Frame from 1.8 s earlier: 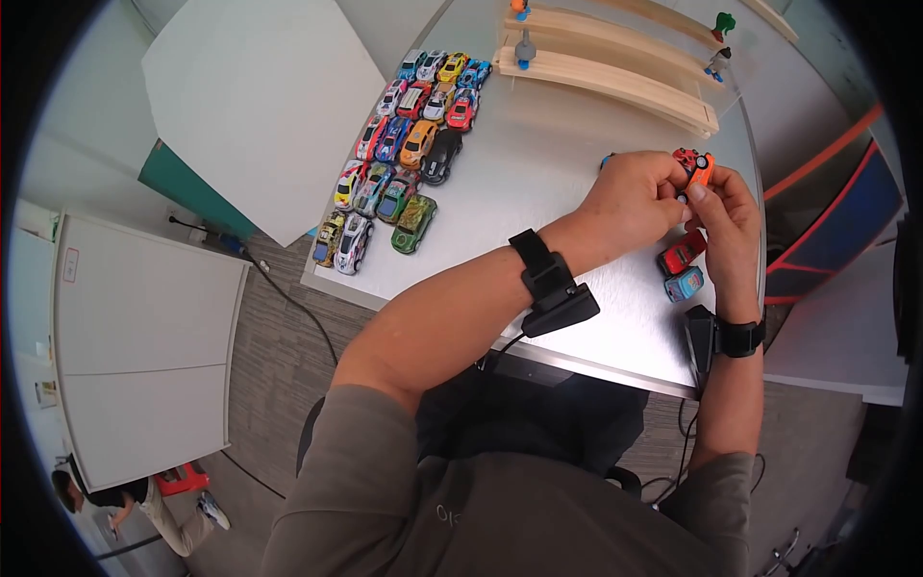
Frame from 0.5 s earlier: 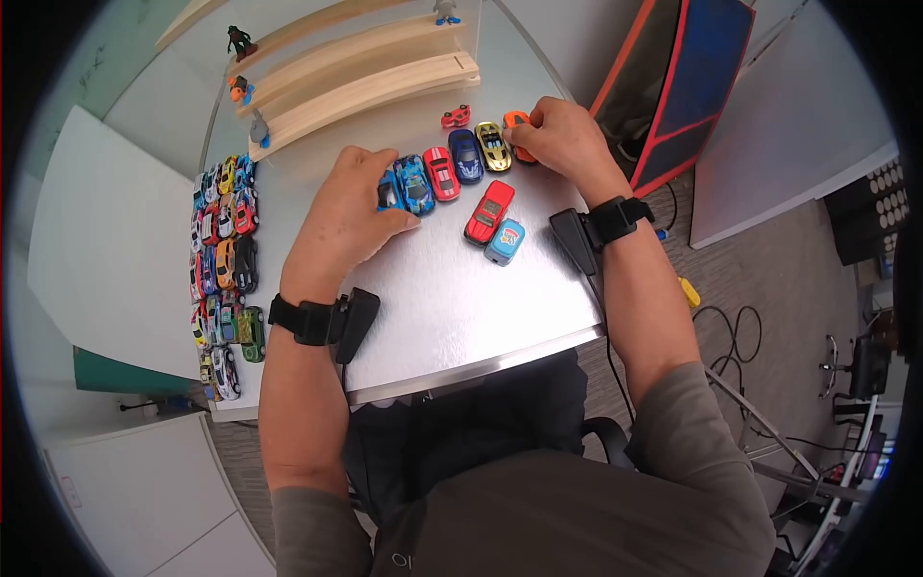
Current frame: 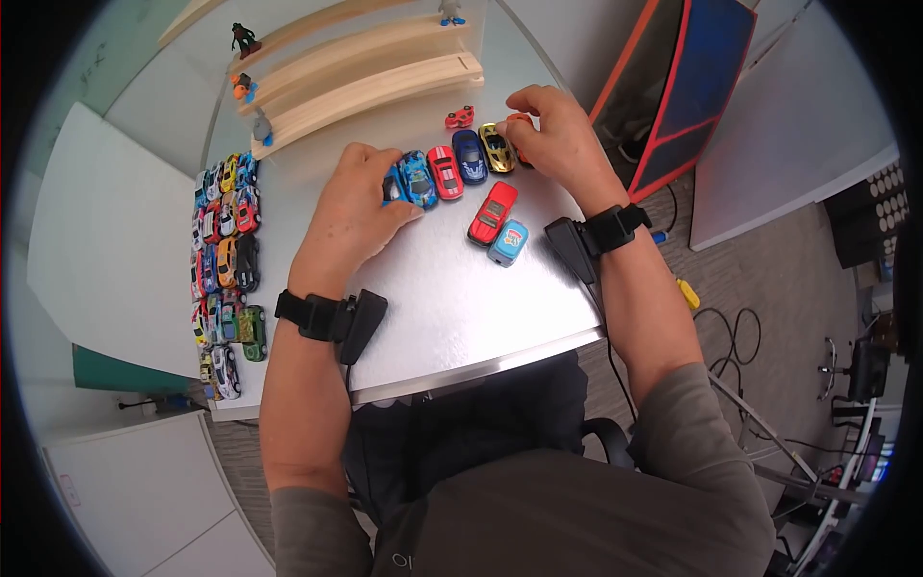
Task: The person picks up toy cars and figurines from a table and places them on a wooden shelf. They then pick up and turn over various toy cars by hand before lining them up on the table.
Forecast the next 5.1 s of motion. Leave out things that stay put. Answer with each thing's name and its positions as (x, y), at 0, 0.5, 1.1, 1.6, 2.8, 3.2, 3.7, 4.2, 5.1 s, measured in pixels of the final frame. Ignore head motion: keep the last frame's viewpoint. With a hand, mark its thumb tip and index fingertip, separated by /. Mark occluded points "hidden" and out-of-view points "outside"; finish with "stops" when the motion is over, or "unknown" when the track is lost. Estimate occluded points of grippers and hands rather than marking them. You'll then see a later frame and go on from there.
orange toy sports car: (521, 137) (521, 137) (521, 137) (521, 137) (519, 150) (528, 156) (528, 156) (528, 156) hidden
tiny red toy car: (460, 118) (457, 118) (468, 116) (477, 114) (485, 118) stops
right hand: (507, 119)/(521, 103) (457, 119)/(466, 104) (480, 107)/(476, 91) (487, 115)/(487, 105) (520, 127)/(526, 124) (518, 118)/(528, 119) (508, 111)/(524, 112) (507, 114)/(525, 113) (463, 138)/(476, 125)

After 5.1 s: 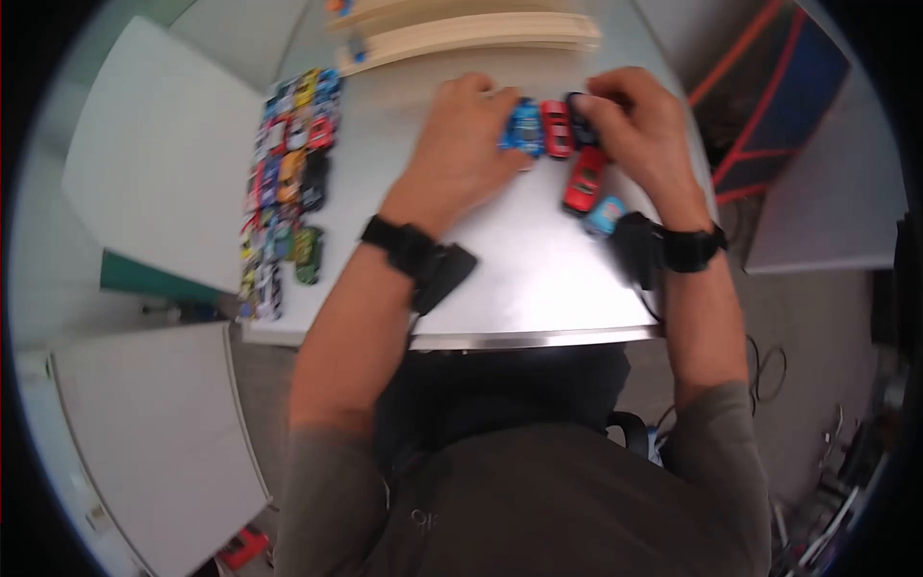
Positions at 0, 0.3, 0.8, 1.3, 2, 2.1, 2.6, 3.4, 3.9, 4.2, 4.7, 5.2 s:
left hand: (520, 158)/(516, 96) (536, 166)/(528, 105) (538, 163)/(531, 114) (539, 161)/(528, 118) (517, 161)/(501, 118) (515, 158)/(500, 119) (501, 142)/(492, 117) (498, 135)/(491, 114) (500, 137)/(490, 127) (499, 137)/(495, 125) (495, 136)/(491, 121) (254, 276)/(219, 245)
right hand: (583, 99)/(596, 90) (573, 105)/(583, 99) (564, 115)/(571, 108) (568, 109)/(573, 108) (575, 106)/(577, 106) (576, 107)/(577, 106) (577, 107)/(580, 109) (578, 108)/(578, 113) (583, 110)/(582, 113) (575, 112)/(576, 115) (572, 108)/(574, 111) (577, 104)/(579, 109)

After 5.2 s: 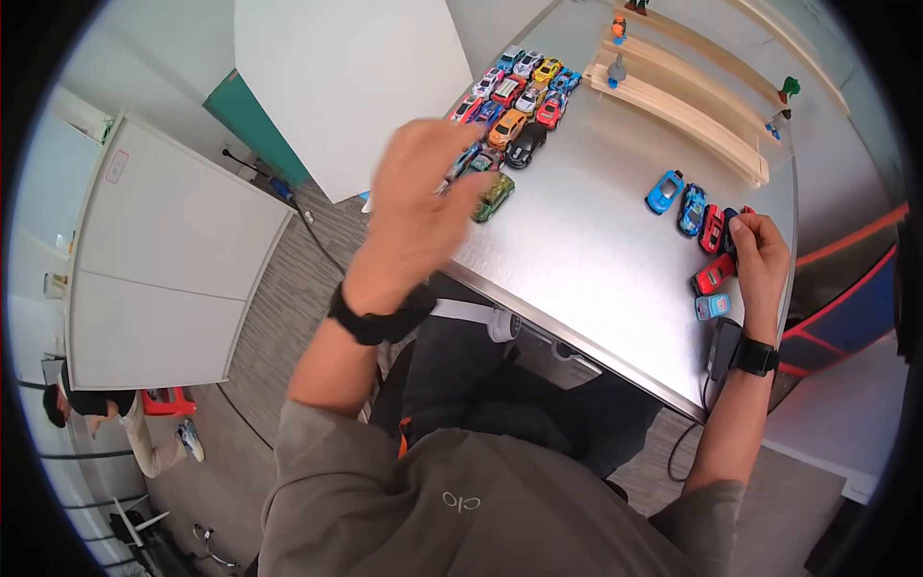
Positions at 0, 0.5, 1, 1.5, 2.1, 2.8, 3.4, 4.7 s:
yellow camouflage toy pickup truck: (408, 192) (408, 192) (409, 192) (399, 188) (607, 154) (712, 200) stops
left hand: (481, 177)/(484, 131) (407, 214)/(409, 187) (396, 214)/(405, 182) (388, 212)/(386, 177) (583, 170)/(608, 131) (690, 198)/(722, 182) (688, 214)/(719, 187) (704, 211)/(711, 165)
right hand: (737, 220)/(735, 225) (734, 220)/(733, 224) (736, 222)/(733, 226) (736, 223)/(737, 227) (737, 223)/(738, 229) (745, 218)/(741, 207) (733, 224)/(727, 212) (715, 234)/(723, 236)

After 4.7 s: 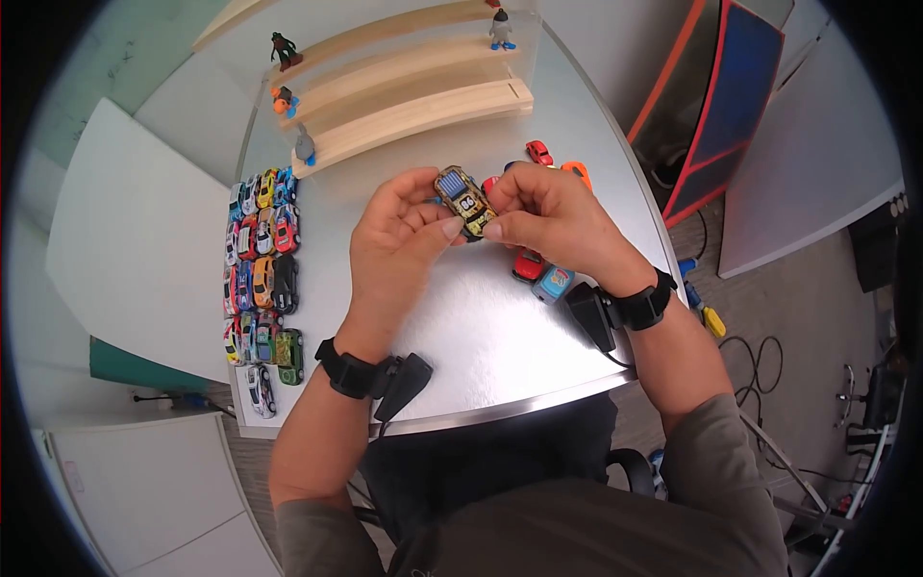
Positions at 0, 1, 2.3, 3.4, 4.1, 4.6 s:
yellow camouflage toy pickup truck: (464, 201) (463, 205) (431, 120) (436, 108) stops
left hand: (454, 220)/(432, 163) (475, 245)/(443, 165) (437, 150)/(412, 85) (436, 134)/(425, 81) (429, 212)/(414, 158) (433, 232)/(417, 186)
right hand: (487, 229)/(500, 219) (485, 231)/(500, 230) (507, 188)/(511, 193) stops

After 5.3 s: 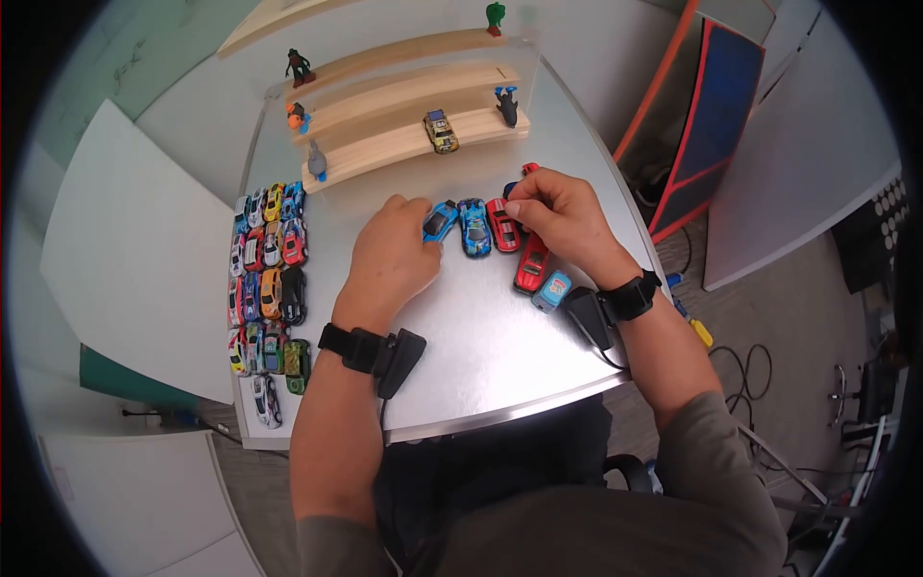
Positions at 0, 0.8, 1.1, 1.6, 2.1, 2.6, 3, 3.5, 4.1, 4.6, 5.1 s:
left hand: (427, 244)/(425, 218) (393, 232)/(365, 219) (385, 231)/(352, 223) (377, 228)/(344, 216) (372, 230)/(340, 219) (376, 230)/(343, 217) (375, 227)/(345, 213) (372, 224)/(341, 211) (378, 229)/(346, 217) (379, 229)/(345, 205) (378, 228)/(342, 203)
right hand: (510, 204)/(513, 208) (511, 202)/(515, 205) (515, 200)/(517, 200) (524, 192)/(526, 165) (514, 193)/(516, 158) (511, 193)/(516, 157) (512, 193)/(514, 158) (513, 194)/(515, 161) (519, 201)/(525, 168) stops

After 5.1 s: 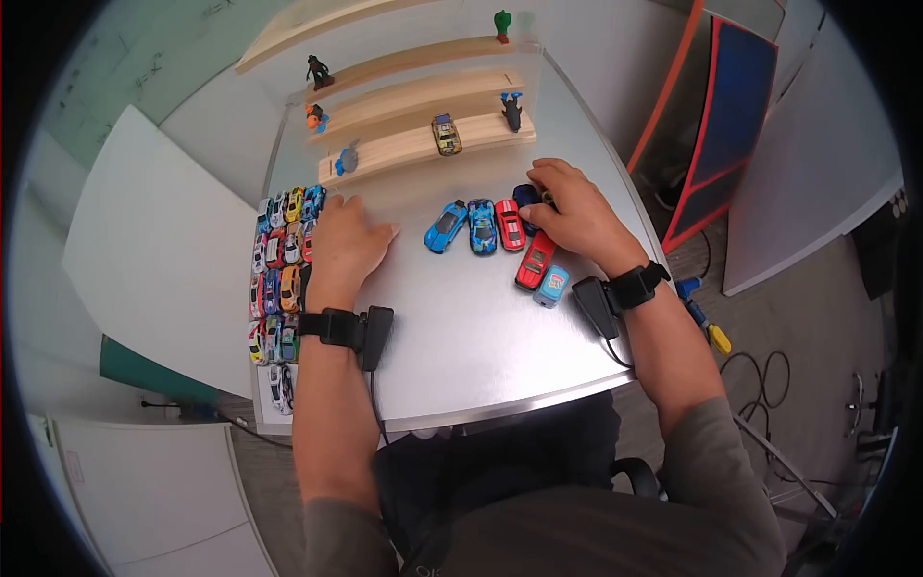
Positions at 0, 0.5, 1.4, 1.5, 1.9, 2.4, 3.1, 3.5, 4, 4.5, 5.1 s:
plain light blue toy sports car: (446, 226) (446, 226) (446, 226) (446, 226) (447, 223) (445, 223) (443, 226) (443, 219) (487, 220) (488, 212) (487, 208)
left hand: (391, 228)/(358, 205) (387, 225)/(358, 208) (411, 228)/(387, 202) (422, 230)/(400, 200) (446, 244)/(434, 213) (438, 245)/(429, 220) (433, 237)/(428, 218) (434, 229)/(429, 216) (468, 225)/(467, 215) (477, 233)/(474, 192) (477, 228)/(473, 192)
right hand: (526, 210)/(532, 176) (527, 210)/(532, 176) (529, 208)/(536, 179) (530, 208)/(537, 179) (531, 207)/(537, 182) (534, 194)/(543, 184) (532, 197)/(543, 188) (531, 195)/(541, 183) (506, 240)/(509, 210) (515, 229)/(516, 197) (511, 223)/(516, 202)

